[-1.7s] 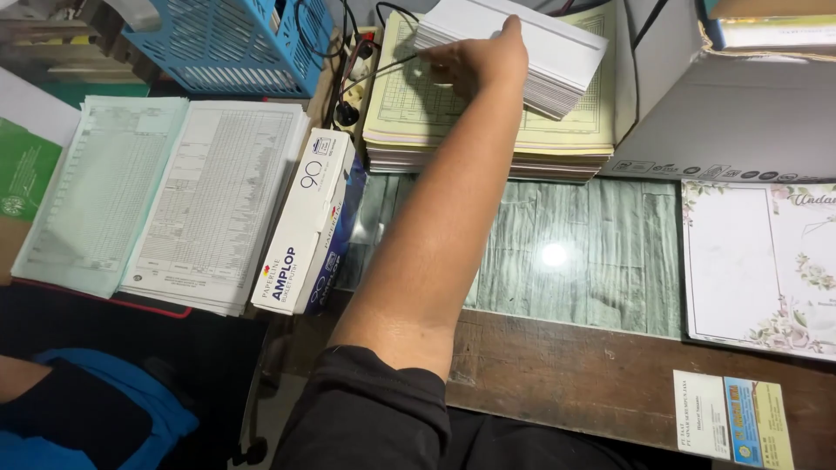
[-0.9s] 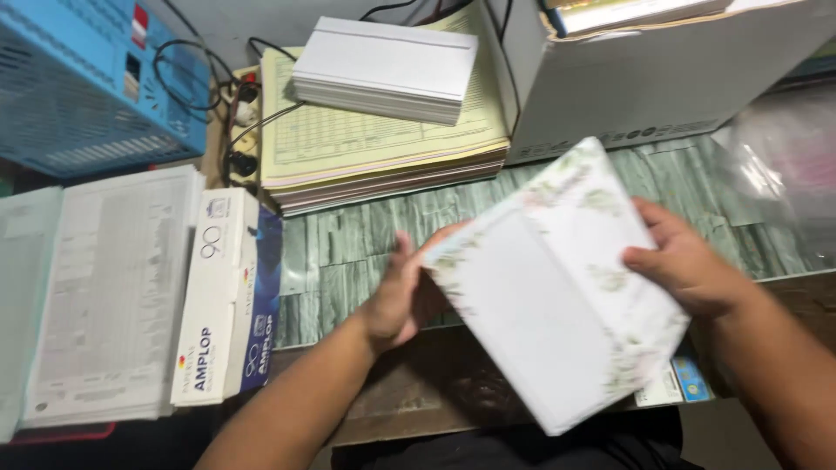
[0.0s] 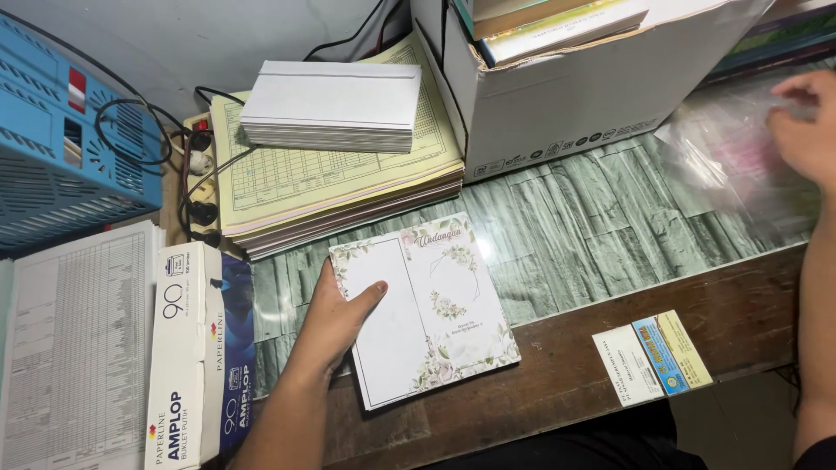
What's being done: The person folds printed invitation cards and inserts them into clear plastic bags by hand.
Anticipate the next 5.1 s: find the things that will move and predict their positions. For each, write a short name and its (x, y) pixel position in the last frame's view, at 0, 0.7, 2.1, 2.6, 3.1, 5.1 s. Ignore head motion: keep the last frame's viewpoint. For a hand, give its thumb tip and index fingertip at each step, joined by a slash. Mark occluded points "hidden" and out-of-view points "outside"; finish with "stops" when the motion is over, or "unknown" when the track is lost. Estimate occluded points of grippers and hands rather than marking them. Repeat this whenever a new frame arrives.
stack of white envelopes: (333, 103) (333, 103) (333, 103) (333, 103) (333, 103) (346, 128)
stack of floral invitation cards: (423, 311) (425, 310) (424, 308) (448, 307) (499, 330) (494, 346)
bunch of clear plastic bags: (745, 150) (725, 153) (712, 171) (661, 203) (353, 396) (485, 294)
left hand: (384, 280)/(327, 254) (378, 273)/(330, 253) (372, 270)/(327, 255) (407, 301)/(349, 248) (427, 313)/(376, 258) (321, 137)/(323, 82)
right hand: (782, 107)/(781, 92) (738, 111)/(708, 87) (730, 140)/(725, 124) unknown

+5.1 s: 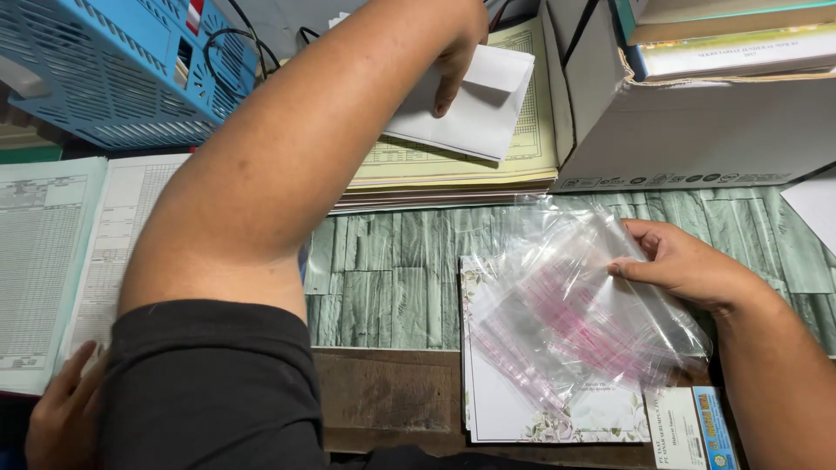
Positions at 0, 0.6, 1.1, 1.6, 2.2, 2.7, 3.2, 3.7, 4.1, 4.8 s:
stack of white envelopes: (451, 98) (373, 216) (358, 331) (361, 349) (359, 364) (347, 356) (342, 352) (355, 315) (362, 313) (353, 364)
bunch of clear plastic bags: (588, 307) (581, 293) (588, 295) (594, 304) (601, 304) (557, 227) (516, 154) (478, 88) (422, 95) (449, 100)
left hand: (425, 102)/(438, 45) (445, 260)/(456, 252) (386, 356)/(419, 308) (380, 362)/(415, 307) (364, 343)/(365, 275) (351, 341)/(367, 240) (360, 390)/(373, 272) (359, 364)/(380, 279) (366, 369)/(367, 274) (370, 366)/(311, 261)

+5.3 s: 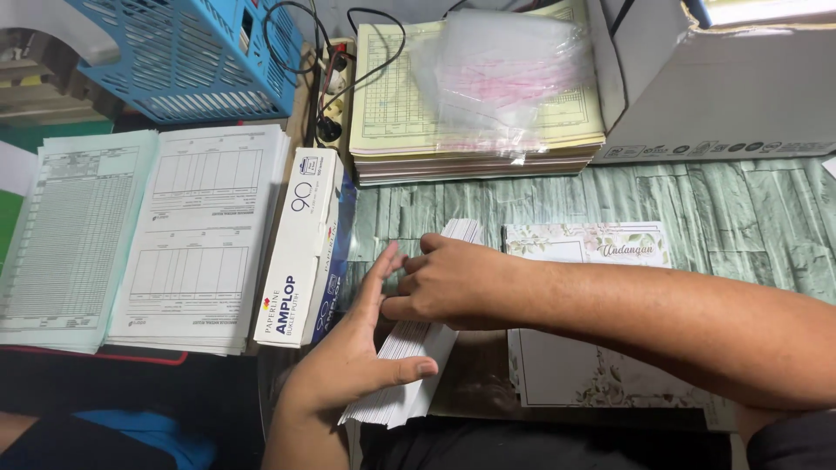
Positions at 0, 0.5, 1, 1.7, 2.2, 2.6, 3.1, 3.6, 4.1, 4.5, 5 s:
stack of white envelopes: (421, 329) (467, 346) (826, 161) (810, 169) (834, 188) outside (813, 162) (826, 213) (821, 191) (804, 205) (804, 205)
left hand: (435, 363)/(392, 243) (374, 266)/(435, 264) (424, 304)/(450, 290) (417, 299)/(441, 286) (421, 300)/(443, 286) (437, 293)/(451, 285) (446, 290)/(456, 285) (450, 294)/(460, 286) (454, 291)/(461, 284) (469, 305)/(462, 285) (571, 427)/(524, 295)
right hand: (429, 313)/(405, 309) (464, 334)/(480, 341) (833, 197)/outside (823, 199)/(829, 140) outside outside (826, 206)/(831, 193) outside outside (832, 275)/(800, 281) (636, 354)/(656, 280)

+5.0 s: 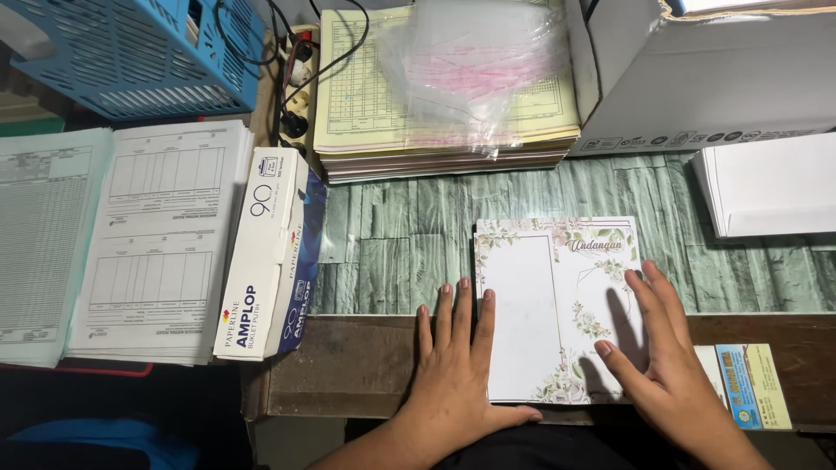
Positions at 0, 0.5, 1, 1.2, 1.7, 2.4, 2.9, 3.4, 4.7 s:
stack of floral invitation cards: (562, 309) (555, 302) (551, 298) (551, 298) (544, 300) (544, 304) (553, 310) (547, 370) (551, 227)
left hand: (542, 418)/(490, 290) (528, 386)/(475, 287) (523, 382)/(468, 285) (521, 385)/(473, 286) (523, 392)/(478, 282) (520, 391)/(474, 286) (526, 414)/(455, 280) (469, 397)/(466, 357) (470, 240)/(456, 228)
right hand: (603, 347)/(625, 270) (639, 329)/(644, 263) (649, 290)/(634, 241) (644, 293)/(626, 248) (572, 248)/(572, 212) (499, 233)/(539, 221) (529, 235)/(576, 236) (594, 389)/(629, 331) (573, 245)/(592, 223)

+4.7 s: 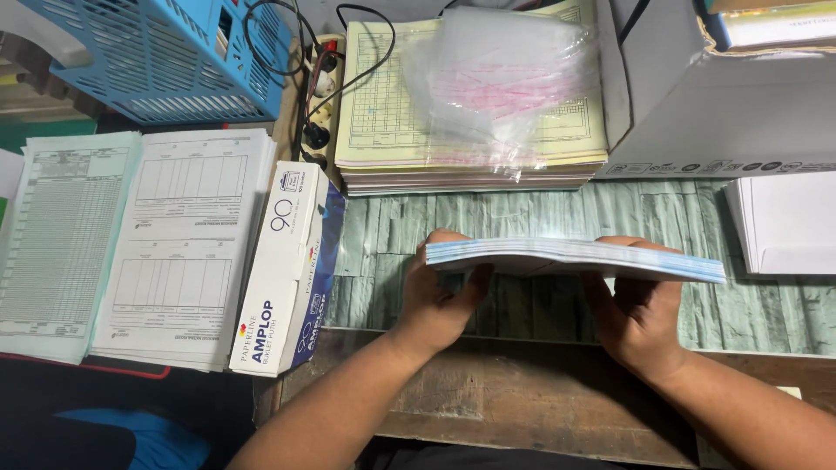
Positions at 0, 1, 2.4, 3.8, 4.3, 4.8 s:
stack of floral invitation cards: (572, 258) (569, 244) (648, 272) (682, 267) stops
left hand: (488, 267)/(474, 253) (491, 273)/(489, 260) (577, 270)/(582, 227) (611, 266)/(593, 226) (637, 307)/(600, 206) (663, 376)/(615, 235)
right hand: (594, 276)/(615, 256) (608, 283)/(607, 251) (711, 278)/(753, 293) (742, 268)/(783, 289) (734, 269)/(781, 242) (739, 269)/(778, 244)

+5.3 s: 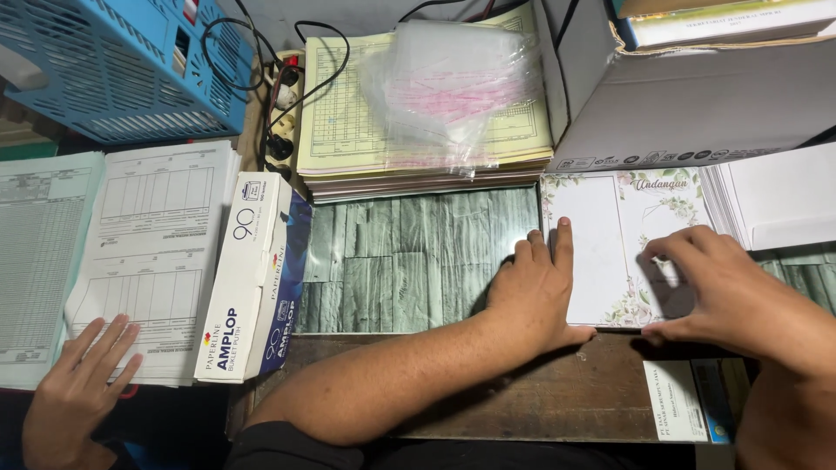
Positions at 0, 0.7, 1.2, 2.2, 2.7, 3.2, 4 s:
left hand: (598, 340)/(563, 220) (599, 332)/(574, 223) (611, 298)/(561, 188) (411, 145)/(426, 132) (417, 131)/(425, 115) (428, 158)/(440, 139) (458, 162)/(444, 140)
right hand: (646, 330)/(653, 254) (651, 335)/(621, 240) (621, 332)/(614, 231) (605, 288)/(596, 232) (558, 267)/(551, 237) (482, 142)/(467, 110) (488, 88)/(476, 72)

